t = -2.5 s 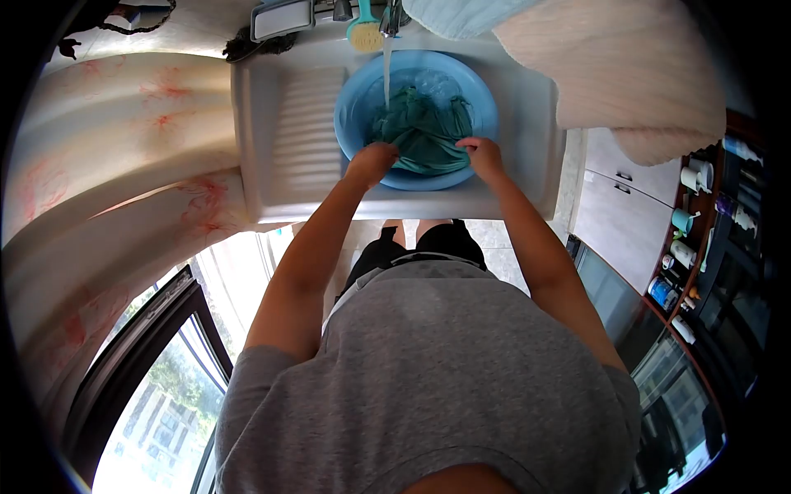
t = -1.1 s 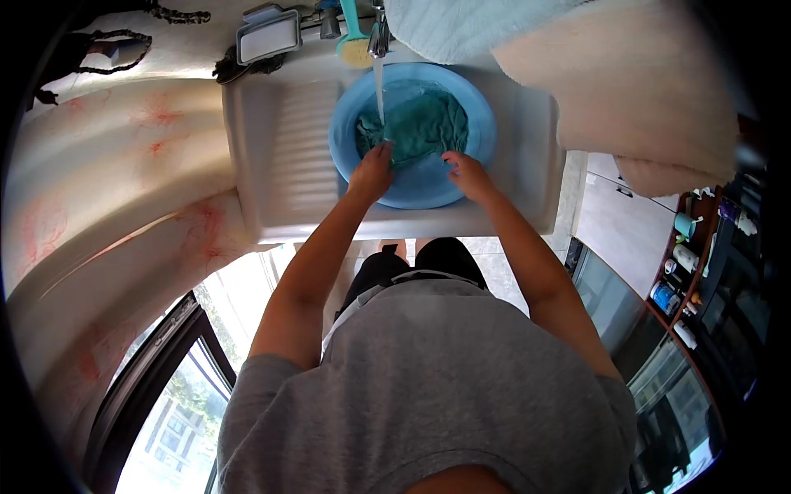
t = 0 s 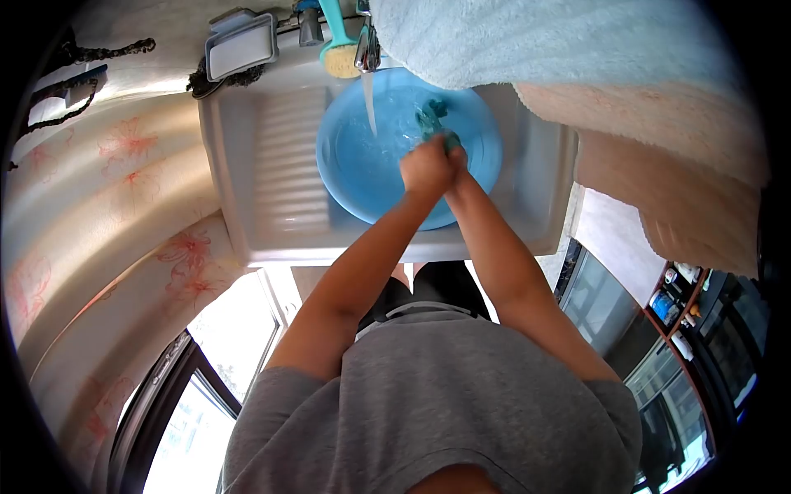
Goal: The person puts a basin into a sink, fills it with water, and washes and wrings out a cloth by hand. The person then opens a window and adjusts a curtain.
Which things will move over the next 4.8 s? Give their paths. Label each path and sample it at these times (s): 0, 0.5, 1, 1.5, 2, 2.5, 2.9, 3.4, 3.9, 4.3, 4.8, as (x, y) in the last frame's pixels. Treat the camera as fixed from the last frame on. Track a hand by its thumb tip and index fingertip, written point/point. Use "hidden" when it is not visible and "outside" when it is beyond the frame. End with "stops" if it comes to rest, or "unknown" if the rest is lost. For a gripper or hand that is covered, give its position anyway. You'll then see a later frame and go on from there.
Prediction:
teal cloth: (434, 123) (417, 130) (423, 130) (419, 158) (414, 136) (438, 164) (416, 199) (414, 156) (454, 166) (415, 167) (416, 167)
left hand: (456, 151)/(441, 149) (386, 148)/(364, 130) (454, 166)/(453, 154) (392, 141)/(386, 142) (405, 151)/(389, 142) (427, 152)/(419, 152) (421, 162)/(431, 162) (384, 172)/(378, 164) (456, 191)/(461, 173) (384, 143)/(370, 140) (379, 172)/(379, 153)
right hand: (447, 128)/(426, 133) (458, 128)/(453, 127) (463, 109)/(426, 114) (442, 120)/(434, 125) (443, 118)/(423, 125) (433, 139)/(422, 146) (408, 189)/(398, 198) (441, 161)/(442, 143) (451, 116)/(429, 126) (441, 127)/(436, 141) (442, 166)/(419, 147)

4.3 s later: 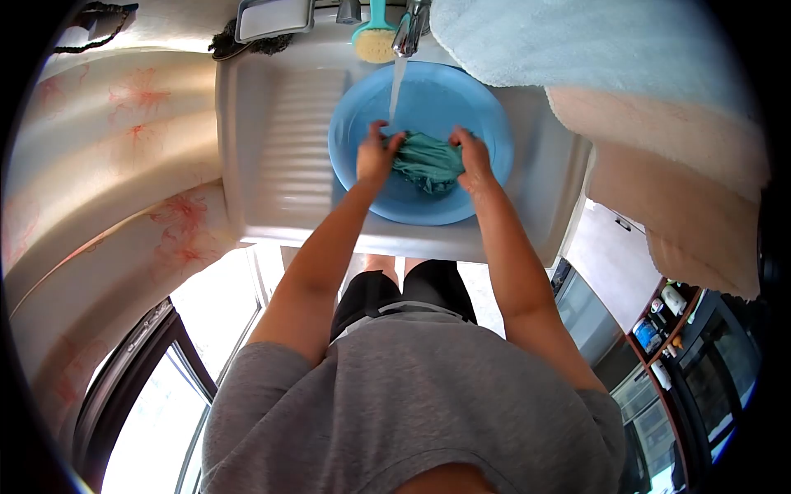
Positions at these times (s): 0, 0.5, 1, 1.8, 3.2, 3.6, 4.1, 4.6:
teal cloth: (428, 162) (425, 163) (443, 173) (405, 200) (427, 161) (416, 209) (427, 206) (425, 164)
left hand: (400, 133)/(385, 128) (388, 163)/(390, 144) (446, 212)/(440, 203) (419, 173)/(429, 184) (433, 197)/(415, 191) (407, 186)/(436, 212) (432, 212)/(439, 216) (425, 203)/(406, 190)
right hand: (459, 126)/(452, 139) (452, 166)/(431, 144) (459, 138)/(431, 153) (409, 226)/(414, 213) (412, 142)/(414, 144) (457, 179)/(403, 141) (446, 153)/(433, 118) (411, 124)/(413, 137)

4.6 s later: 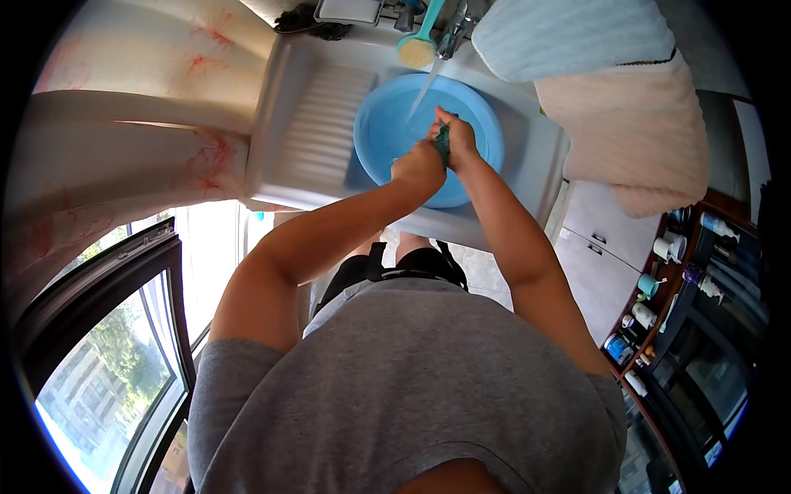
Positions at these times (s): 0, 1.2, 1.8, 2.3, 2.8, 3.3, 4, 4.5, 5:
teal cloth: (442, 141) (317, 155) (369, 156) (376, 221) (339, 264) (420, 403) (387, 429) (373, 472) (377, 481)
left hand: (439, 171)/(423, 161) (317, 183)/(322, 162) (373, 181)/(358, 136) (393, 210)/(464, 177) (337, 251)/(376, 221) (395, 366)/(410, 365) (389, 443)/(381, 428) (365, 484)/(365, 479) (376, 482)/(364, 475)
right hand: (437, 110)/(436, 120) (462, 61)/(469, 26) (434, 147)/(416, 134) (407, 187)/(378, 178) (331, 316)/(315, 263) (412, 436)/(367, 430) (424, 424)/(393, 412) (362, 469)/(354, 465) (366, 490)/(364, 482)

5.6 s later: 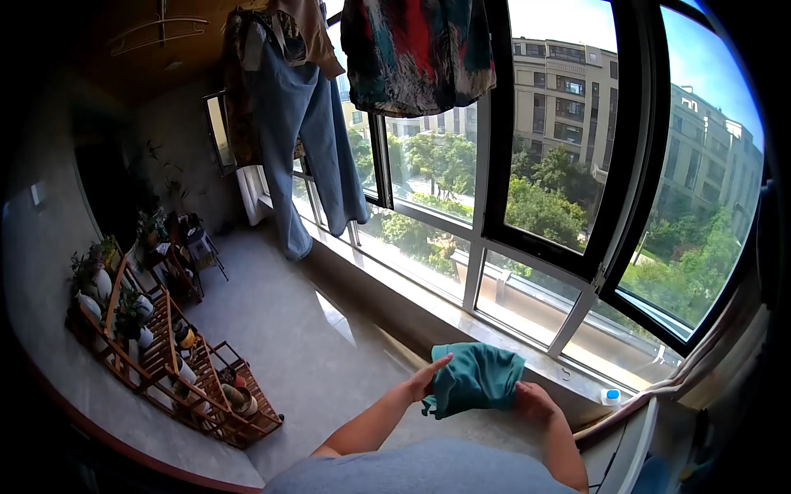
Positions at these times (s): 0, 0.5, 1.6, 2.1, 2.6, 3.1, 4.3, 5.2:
teal cloth: (475, 378) (493, 416) (549, 393) (550, 400) (566, 393) (578, 367) (557, 379) (580, 421)
left hand: (457, 364)/(463, 368) (448, 389)/(443, 390) (507, 352)/(511, 343) (499, 369)/(511, 368) (512, 340)/(521, 338) (527, 288)/(533, 294) (507, 342)/(503, 334) (556, 426)/(563, 416)
right hand: (518, 384)/(504, 389) (545, 395)/(539, 396) (611, 382)/(612, 375) (588, 419)/(590, 405) (623, 401)/(628, 397) (659, 342)/(653, 335) (601, 393)/(609, 382) (575, 424)/(583, 418)

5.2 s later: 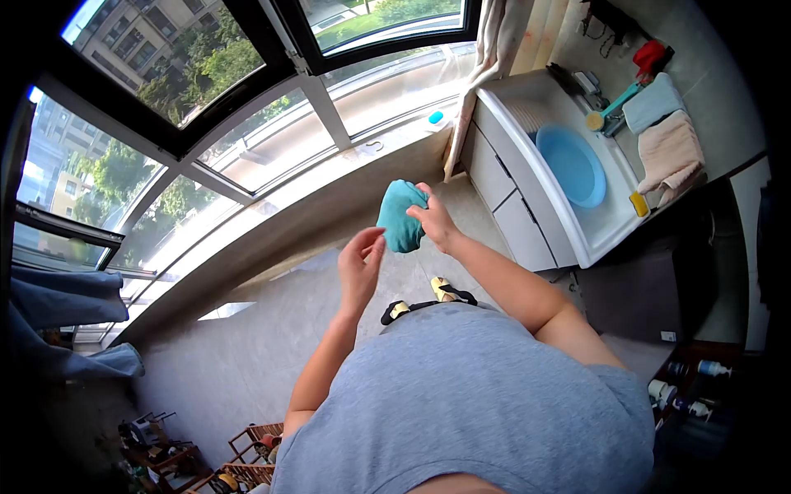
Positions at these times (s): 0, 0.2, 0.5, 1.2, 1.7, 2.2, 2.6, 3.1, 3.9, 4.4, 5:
teal cloth: (402, 215) (400, 215) (455, 190) (542, 164) stops
black-framed window sash: (383, 20) (383, 20) (383, 20) (383, 20) (383, 20) (383, 20) outside outside outside outside outside
cream floral curtain: (513, 37) (513, 37) (513, 37) (513, 37) (513, 37) (513, 37) (513, 37) (513, 37) hidden outside outside
left hand: (385, 243)/(382, 224) (365, 213)/(397, 203) (445, 187)/(459, 178) (399, 236)/(389, 214) (317, 301)/(289, 289) (256, 289)/(233, 277) (288, 246)/(278, 238) (338, 184)/(331, 177) (434, 48)/(441, 32) outside outside
right hand: (408, 210)/(409, 196) (403, 259)/(393, 241) (497, 192)/(481, 195) (532, 184)/(543, 163) (538, 182)/(543, 158) (489, 69)/(493, 48) outside outside outside unknown

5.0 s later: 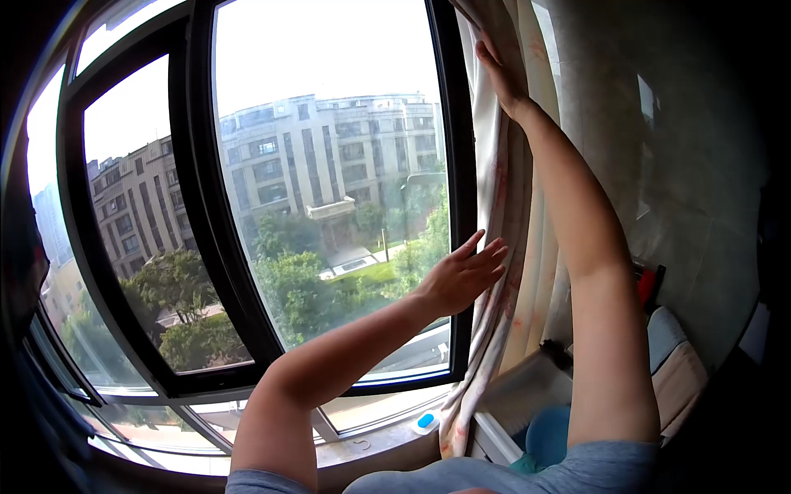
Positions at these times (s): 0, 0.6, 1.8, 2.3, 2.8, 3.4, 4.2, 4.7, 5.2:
cream floral curtain: (507, 204) (501, 173) (505, 268) (519, 285) (530, 300) (512, 303) (514, 299) (503, 310) (543, 309)
left hand: (486, 282)/(503, 270) (487, 286)/(509, 270) (452, 351)/(466, 341) unknown
right hand: (481, 45)/(484, 31) (504, 85)/(510, 65) (472, 195)/(469, 175) unknown

